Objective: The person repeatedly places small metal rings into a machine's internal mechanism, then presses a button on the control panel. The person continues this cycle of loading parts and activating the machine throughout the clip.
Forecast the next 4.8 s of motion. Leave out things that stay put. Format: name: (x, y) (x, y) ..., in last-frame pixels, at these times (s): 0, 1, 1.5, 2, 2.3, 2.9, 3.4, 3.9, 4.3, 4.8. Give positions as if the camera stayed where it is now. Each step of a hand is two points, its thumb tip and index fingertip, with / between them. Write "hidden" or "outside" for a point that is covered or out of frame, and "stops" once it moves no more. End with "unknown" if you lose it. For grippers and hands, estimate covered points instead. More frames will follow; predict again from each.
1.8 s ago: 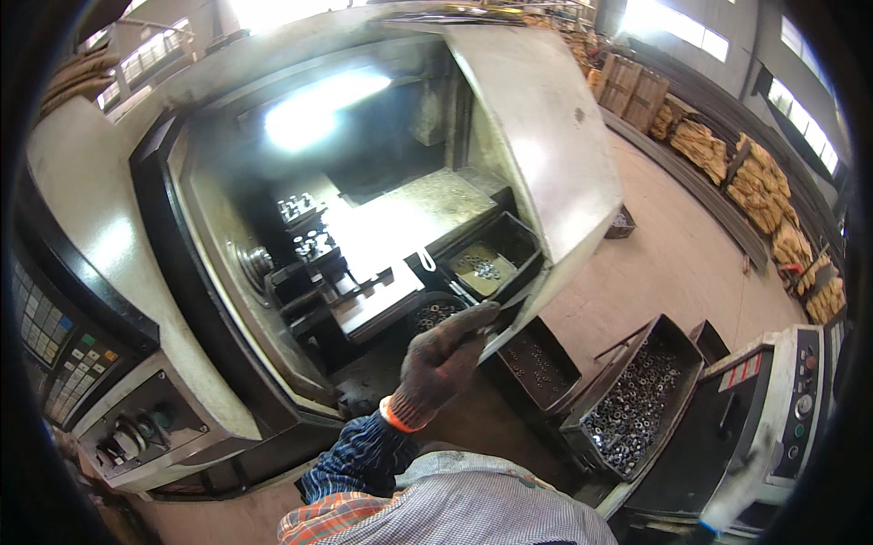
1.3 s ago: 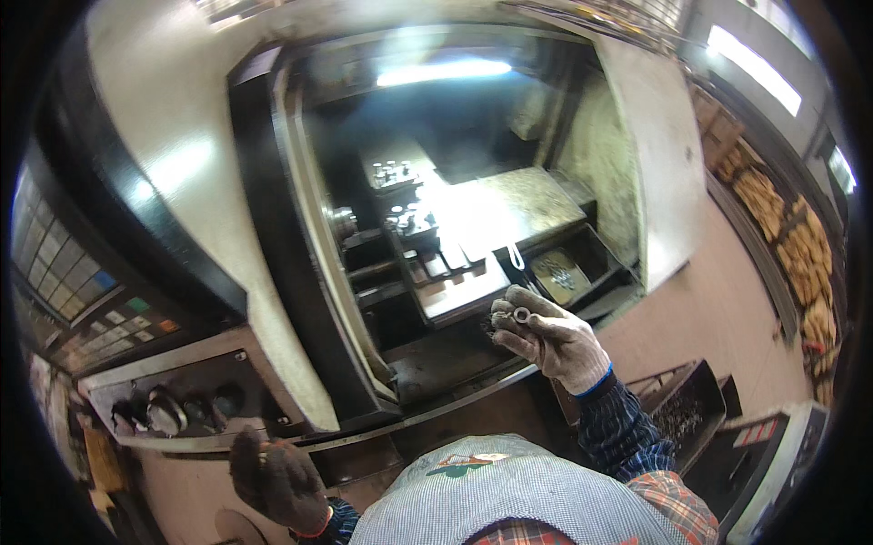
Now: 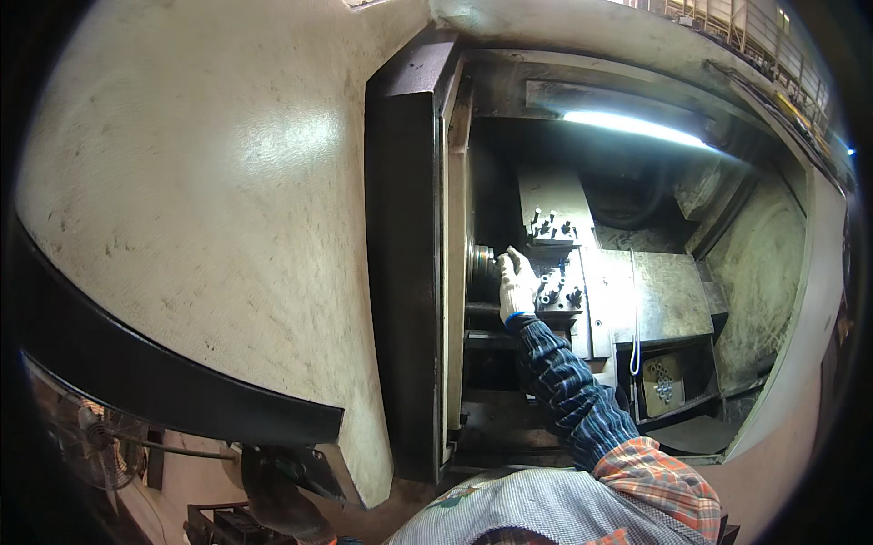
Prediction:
left hand: (259, 468)/(240, 444) (266, 473)/(242, 450) (267, 465)/(245, 445) (269, 466)/(246, 443) (274, 466)/(255, 441) (297, 471)/(282, 443) (339, 484)/(342, 469) (436, 496)/(435, 471) (316, 443)/(287, 421) (461, 488)/(476, 484)
right hand: (503, 259)/(509, 250) (511, 253)/(504, 255) (484, 265)/(498, 257) (477, 262)/(494, 264) (479, 258)/(496, 262) (516, 385)/(514, 379) (630, 415)/(637, 404) (635, 528)/(647, 509) outside outside

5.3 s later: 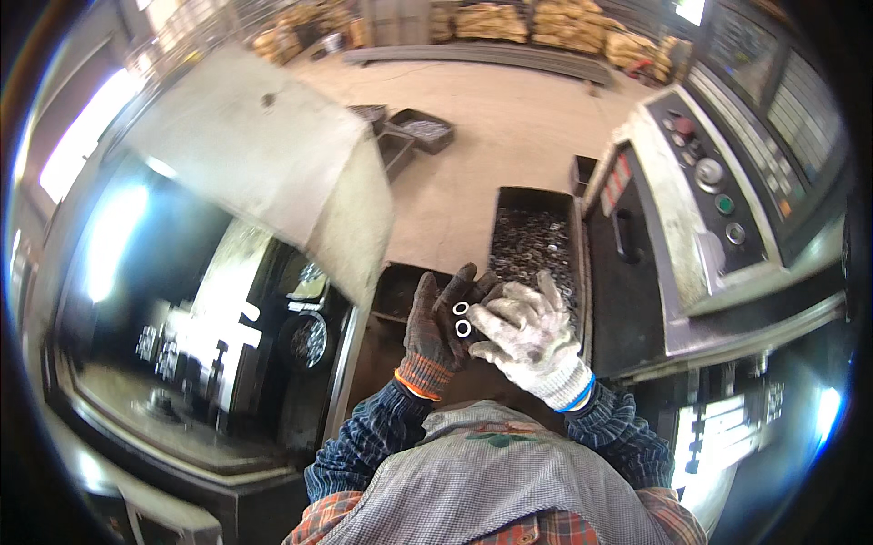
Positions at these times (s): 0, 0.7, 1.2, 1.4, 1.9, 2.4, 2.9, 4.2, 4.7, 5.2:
small metal ring: (462, 328) (678, 376) (742, 384) (742, 383) (742, 383) (742, 383) (750, 378) (748, 377) hidden hidden
left hand: (427, 276)/(477, 268) (643, 248)/(651, 255) (689, 216)/(695, 193) (684, 210)/(698, 186) (680, 218)/(693, 192) (677, 215)/(686, 193) (678, 213)/(686, 191) (681, 214)/(685, 193) (684, 214)/(691, 195) (707, 264)/(718, 231)
right hand: (481, 350)/(478, 308) (680, 372)/(687, 351) (744, 393)/(746, 389) (750, 388)/(749, 387) (757, 377)/(752, 385) (749, 390)/(743, 385) (756, 378)/(756, 382) (749, 376)/(749, 374) (746, 379)/(748, 379) (759, 378)/(762, 378)

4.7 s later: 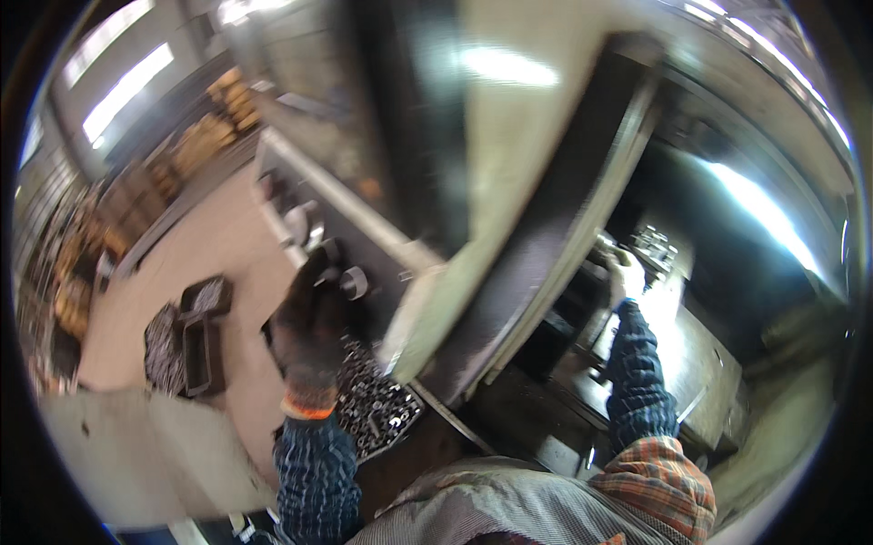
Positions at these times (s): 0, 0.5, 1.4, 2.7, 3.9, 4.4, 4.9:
left hand: (325, 289)/(321, 253) (391, 314)/(370, 268) outside unknown
right hand: (609, 256)/(613, 250) (622, 242)/(626, 234) (239, 509)/(242, 521) unknown

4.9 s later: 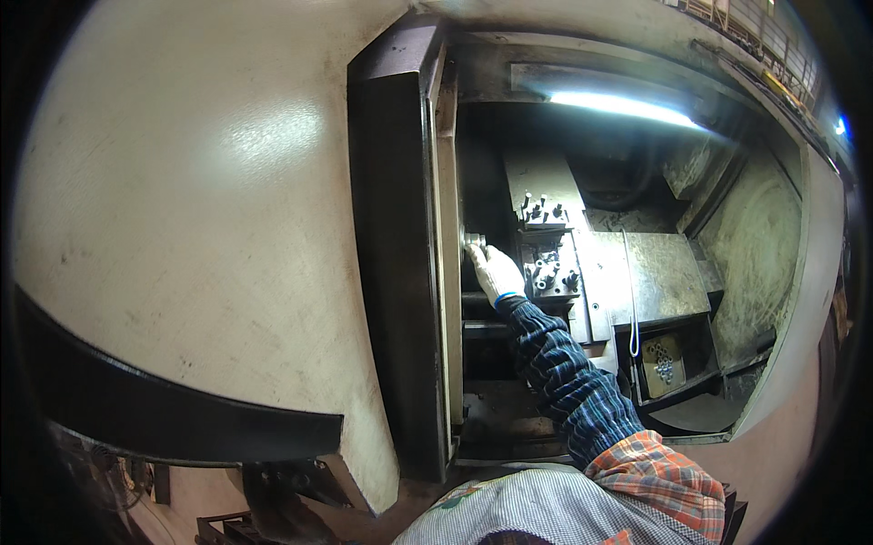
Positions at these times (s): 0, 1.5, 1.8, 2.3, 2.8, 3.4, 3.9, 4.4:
small metal ring: hidden hidden (547, 508) outside hidden hidden hidden hidden
small metal ring: (484, 247) (491, 269) (491, 269) hidden hidden hidden hidden hidden
small metal ring: hidden hidden (542, 515) outside hidden hidden hidden hidden
left hand: (274, 486)/(251, 463) (415, 510)/(424, 493) (556, 479)/(580, 484) outside unknown
right hand: (472, 246)/(483, 259) (651, 424)/(642, 409) (657, 503)/(660, 476) outside unknown

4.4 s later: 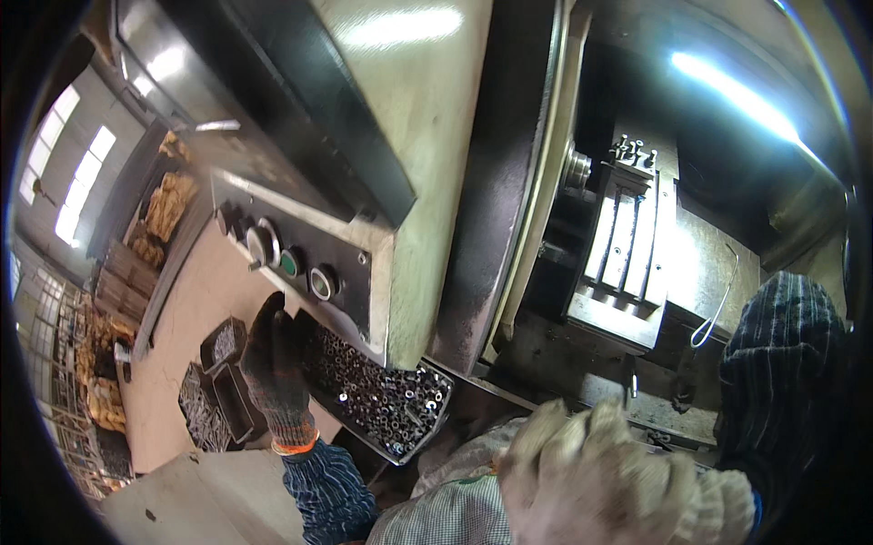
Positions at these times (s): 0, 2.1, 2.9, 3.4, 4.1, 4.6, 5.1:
left hand: (278, 324)/(276, 302) (276, 306)/(262, 276) (273, 325)/(260, 295) (297, 329)/(281, 295) stops
right hand: (556, 414)/(540, 402) (582, 267)/(572, 256) (605, 183)/(599, 182) (616, 175)/(605, 178) (603, 179)/(598, 184) (604, 176)/(597, 184) (597, 181)/(593, 182)

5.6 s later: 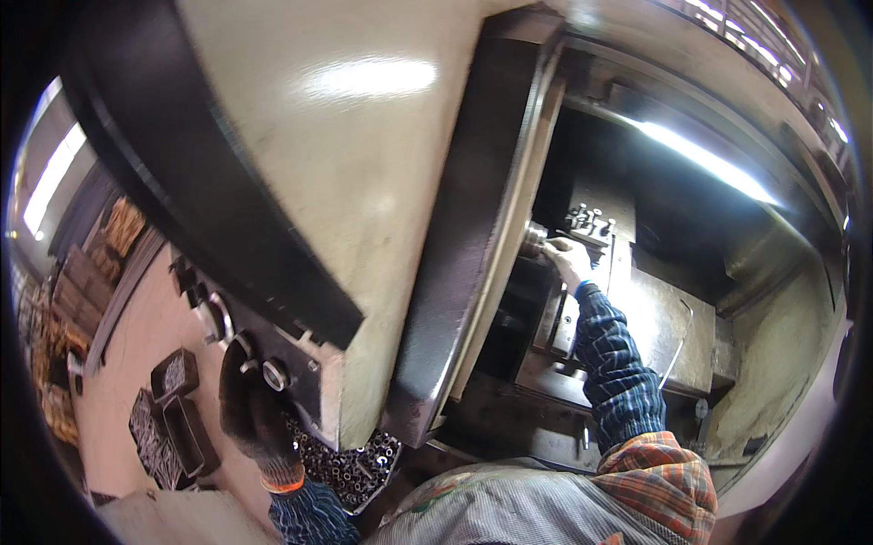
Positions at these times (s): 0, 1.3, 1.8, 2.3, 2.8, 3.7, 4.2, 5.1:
left hand: (256, 378)/(236, 344) (312, 402)/(283, 363) unknown
right hand: (545, 246)/(544, 246) (551, 291)/(534, 259) outside unknown

